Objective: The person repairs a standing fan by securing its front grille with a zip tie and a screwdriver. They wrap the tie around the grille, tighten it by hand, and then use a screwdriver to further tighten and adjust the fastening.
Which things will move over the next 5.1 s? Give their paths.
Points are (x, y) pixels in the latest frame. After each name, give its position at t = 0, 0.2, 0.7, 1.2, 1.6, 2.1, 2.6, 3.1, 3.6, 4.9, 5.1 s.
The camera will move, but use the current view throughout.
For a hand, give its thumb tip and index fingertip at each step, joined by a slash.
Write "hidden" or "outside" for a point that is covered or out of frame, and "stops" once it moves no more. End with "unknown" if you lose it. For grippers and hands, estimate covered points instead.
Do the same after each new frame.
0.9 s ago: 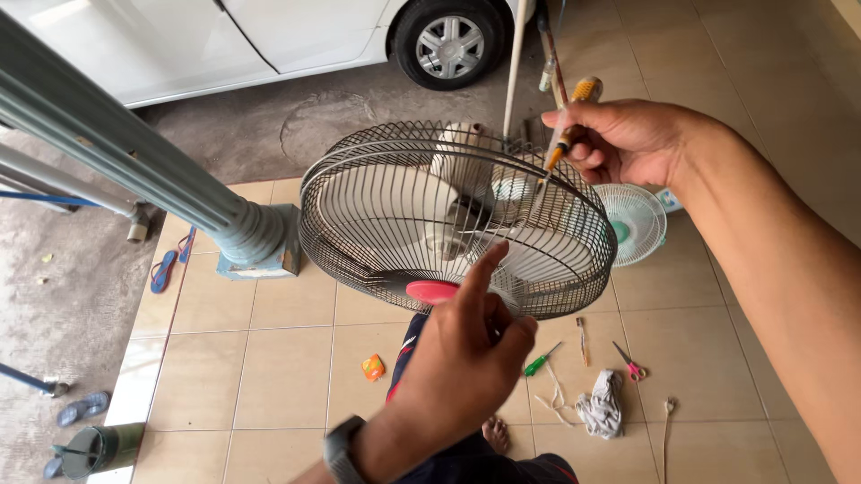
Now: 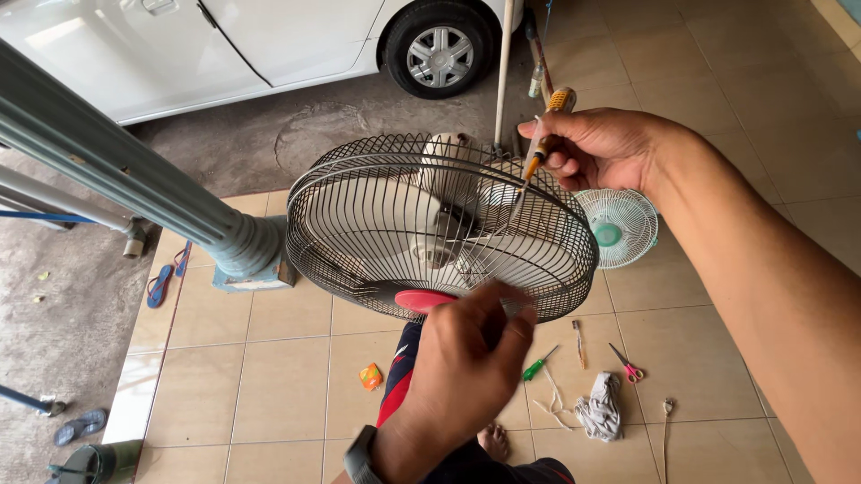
orange-handled screwdriver: (543, 138) (546, 137) (543, 139) (542, 138) (541, 136) (540, 135) (543, 125) (550, 129) (587, 154) (594, 168) (596, 161)
white zip tie: (514, 208) (517, 207) (514, 204) (516, 205) (512, 207) (514, 199) (528, 134) (529, 132) (539, 129) (554, 149) (558, 144)
left hand: (538, 321)/(529, 304) (607, 361)/(569, 362) (653, 290)/(610, 290) (639, 270)/(607, 285) (497, 274)/(490, 260) (501, 227)/(491, 223) (524, 142)/(525, 145) (507, 145)/(518, 139) (535, 153)/(527, 138) (550, 126)/(546, 121) (548, 144)/(549, 131)
right hand: (524, 131)/(554, 143) (523, 131)/(553, 142) (524, 131)/(553, 143) (523, 130)/(546, 143) (523, 128)/(552, 142) (521, 126)/(549, 141) (528, 119)/(542, 142) (535, 112)/(551, 137) (547, 165)/(553, 166) (547, 158)/(549, 151) (549, 157)/(550, 154)

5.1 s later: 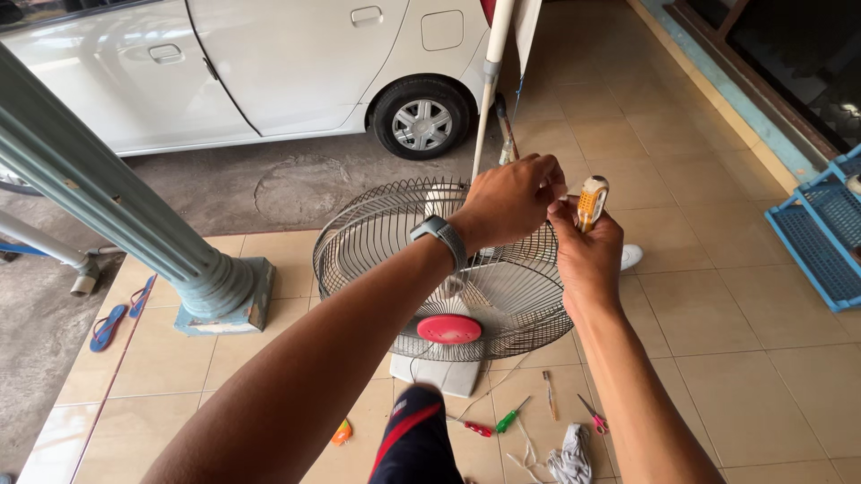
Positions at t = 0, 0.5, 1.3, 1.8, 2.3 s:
orange-handled screwdriver: (589, 210) (586, 215) (593, 243) (548, 261) (601, 261)
white zip tie: (560, 196) (563, 208) (553, 228) (555, 236) (556, 245)
left hand: (552, 196)/(552, 186) (554, 202)/(557, 193) (535, 224)/(535, 229) (562, 219)/(562, 217) (546, 233)/(550, 234)
right hand: (553, 205)/(553, 203) (551, 212)/(552, 211) (554, 229)/(559, 228) (553, 265)/(556, 262) (569, 250)/(576, 251)

